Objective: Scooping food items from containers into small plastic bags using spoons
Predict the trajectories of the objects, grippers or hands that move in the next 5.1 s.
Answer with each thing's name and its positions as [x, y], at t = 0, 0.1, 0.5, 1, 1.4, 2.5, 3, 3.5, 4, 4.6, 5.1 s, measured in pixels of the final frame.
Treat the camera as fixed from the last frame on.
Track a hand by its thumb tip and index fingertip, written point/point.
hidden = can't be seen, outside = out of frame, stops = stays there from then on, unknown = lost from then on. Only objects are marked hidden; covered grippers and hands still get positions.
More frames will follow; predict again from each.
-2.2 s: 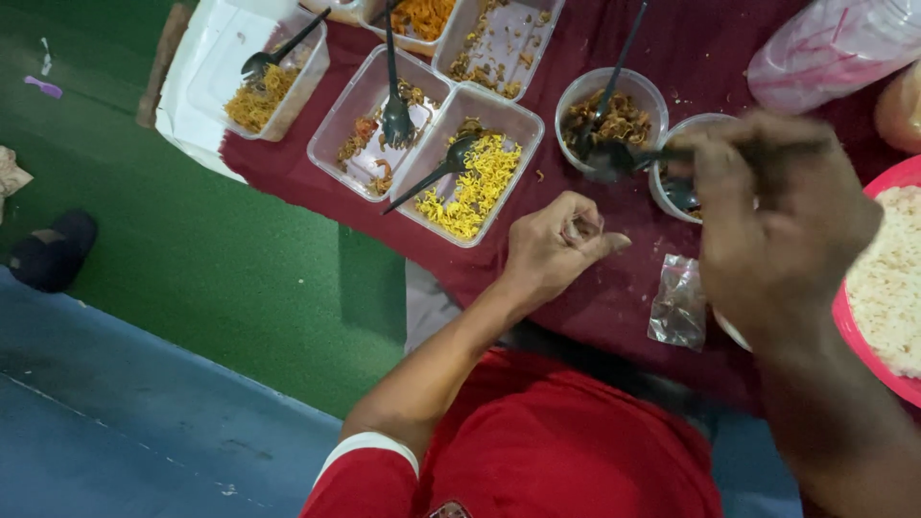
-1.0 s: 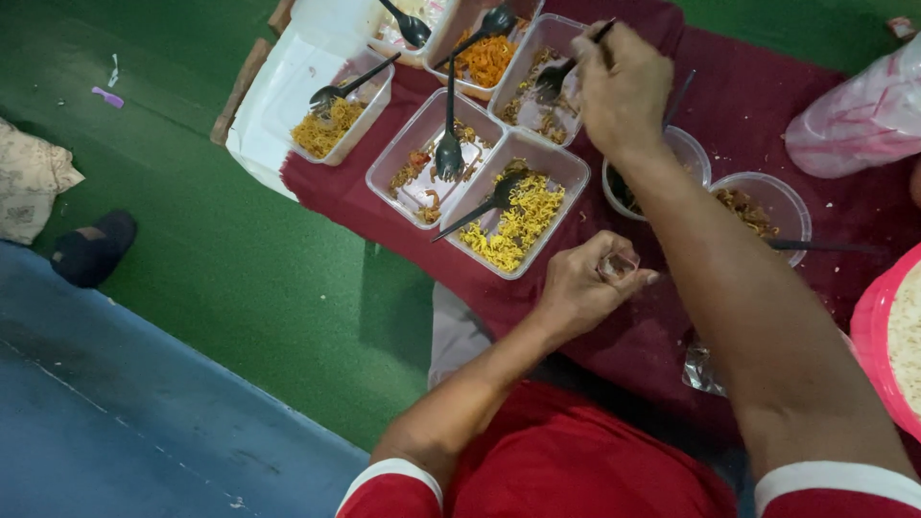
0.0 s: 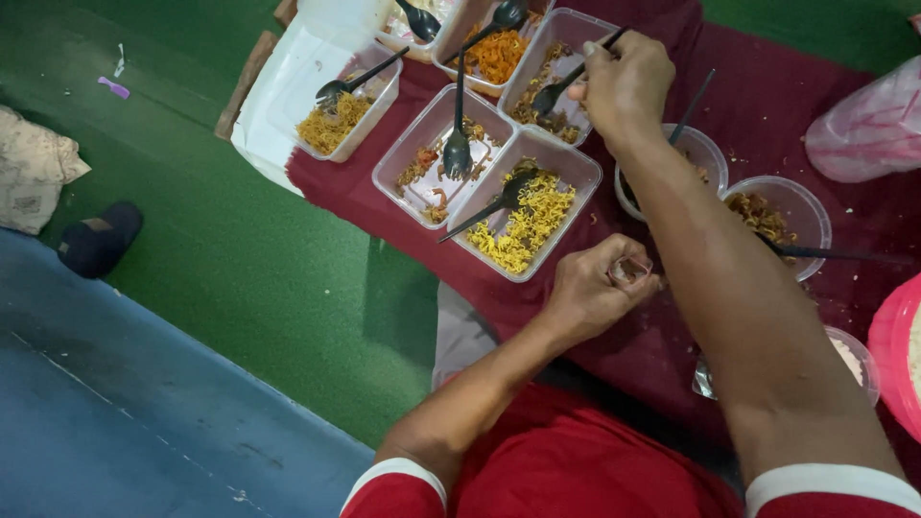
black plastic fork: [577, 72] [575, 73] [576, 74] [590, 71] [600, 68] [751, 184] [745, 243] [728, 258] [687, 286] [692, 283] [699, 290]
left hand: [655, 280]/[643, 266] [652, 279]/[642, 265] [657, 280]/[644, 264] [660, 283]/[644, 267] [665, 285]/[644, 268] [665, 283]/[638, 269] [627, 279]/[632, 257] [667, 287]/[632, 258] [670, 292]/[642, 264] stops
right hand: [586, 47]/[585, 55] [584, 51]/[580, 60] [584, 51]/[580, 73] [611, 47]/[606, 66] [624, 44]/[610, 68] [786, 156]/[774, 183] [770, 224]/[767, 228] [737, 244]/[742, 246] [684, 285]/[694, 275] [699, 277]/[703, 275] [699, 285]/[703, 286]

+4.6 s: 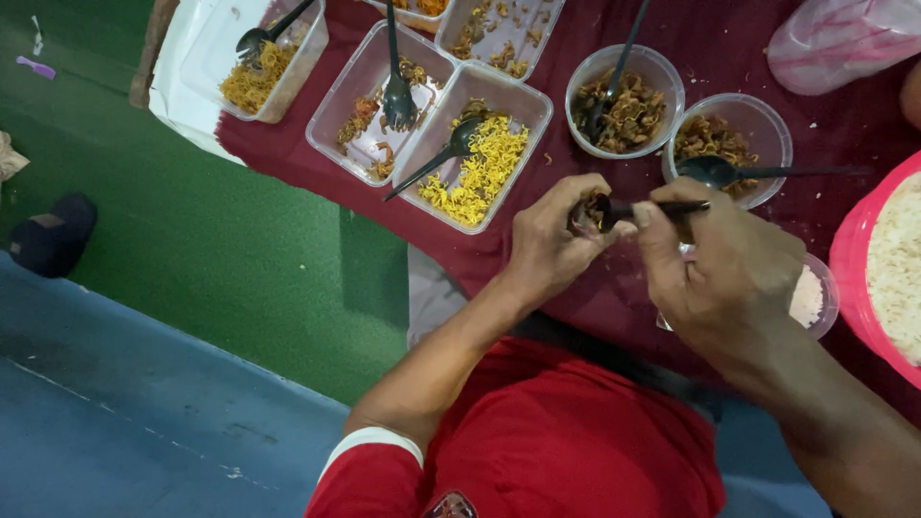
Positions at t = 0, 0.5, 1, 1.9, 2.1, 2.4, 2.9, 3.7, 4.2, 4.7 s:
black plastic fork: [645, 210] [651, 217] [636, 227] [642, 233] [644, 229] [662, 231] [654, 240] [705, 74] outside outside
left hand: [628, 226]/[604, 194] [631, 227]/[604, 196] [623, 230]/[598, 186] [620, 234]/[609, 185] [630, 237]/[617, 194] [631, 235]/[614, 209] [621, 232]/[617, 211] [640, 250]/[628, 199] [636, 245]/[626, 198] [634, 242]/[624, 198]
right hand: [651, 203]/[656, 200] [650, 211]/[657, 212] [631, 232]/[640, 219] [644, 240]/[646, 226] [651, 232]/[652, 214] [667, 232]/[675, 220] [658, 246]/[660, 223] [747, 49]/[729, 56] outside outside

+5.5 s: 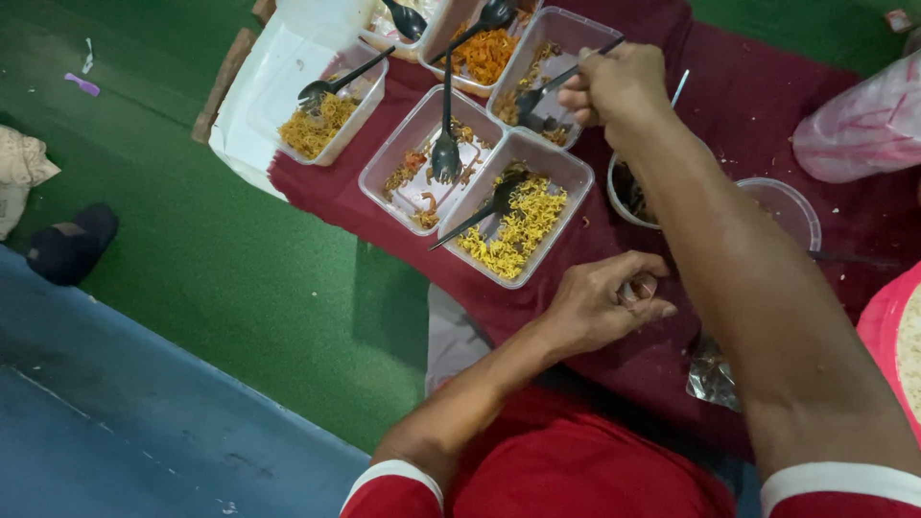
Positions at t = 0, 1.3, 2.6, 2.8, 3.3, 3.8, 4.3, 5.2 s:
black plastic fork: [567, 75] [667, 91] [720, 279] [692, 297] [689, 315] [696, 324] [745, 240] [571, 102]
left hand: [670, 309]/[663, 274] [666, 305]/[655, 262] [667, 305]/[648, 256] [675, 312]/[647, 273] [674, 312]/[648, 299] [664, 308]/[650, 285] [672, 310]/[639, 297] [672, 313]/[641, 295]
right hand: [582, 53]/[577, 71] [705, 64]/[695, 100] [751, 281]/[747, 278] [714, 312]/[718, 294] [709, 330]/[706, 310] [722, 347]/[725, 320] [774, 238]/[780, 229] [620, 74]/[631, 46]

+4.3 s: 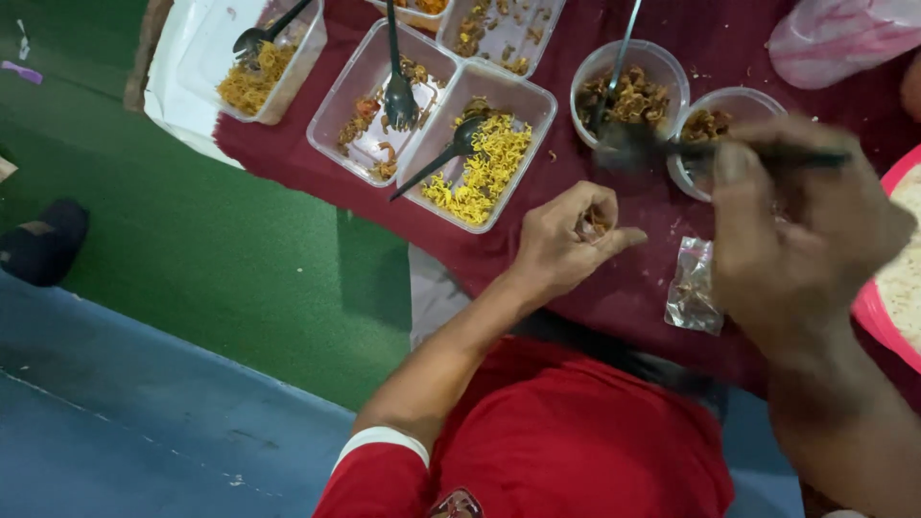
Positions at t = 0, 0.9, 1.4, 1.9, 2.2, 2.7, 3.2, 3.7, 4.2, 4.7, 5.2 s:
black plastic fork: [712, 151] [526, 23] [539, 20] stops
small clear zip bag: [593, 224] [592, 227] [590, 228] [597, 247] [592, 252] [592, 256] [618, 256] [665, 246] [660, 253] [661, 280] [662, 290]
left hand: [642, 236]/[607, 227] [641, 239]/[609, 224] [627, 228]/[608, 226] [627, 235]/[623, 217] [619, 242]/[618, 224] [611, 242]/[619, 218] [639, 253]/[651, 210] [654, 269]/[655, 212] [650, 254]/[654, 226] [652, 263]/[658, 249] [666, 270]/[672, 265]
right hand: [735, 135]/[741, 125] outside [630, 242]/[632, 226] [602, 284]/[623, 257] [599, 285]/[612, 256] [594, 287]/[612, 263] [620, 277]/[626, 267] [704, 261]/[698, 251] [686, 259]/[683, 255] [686, 269]/[684, 255] [633, 297]/[649, 263]

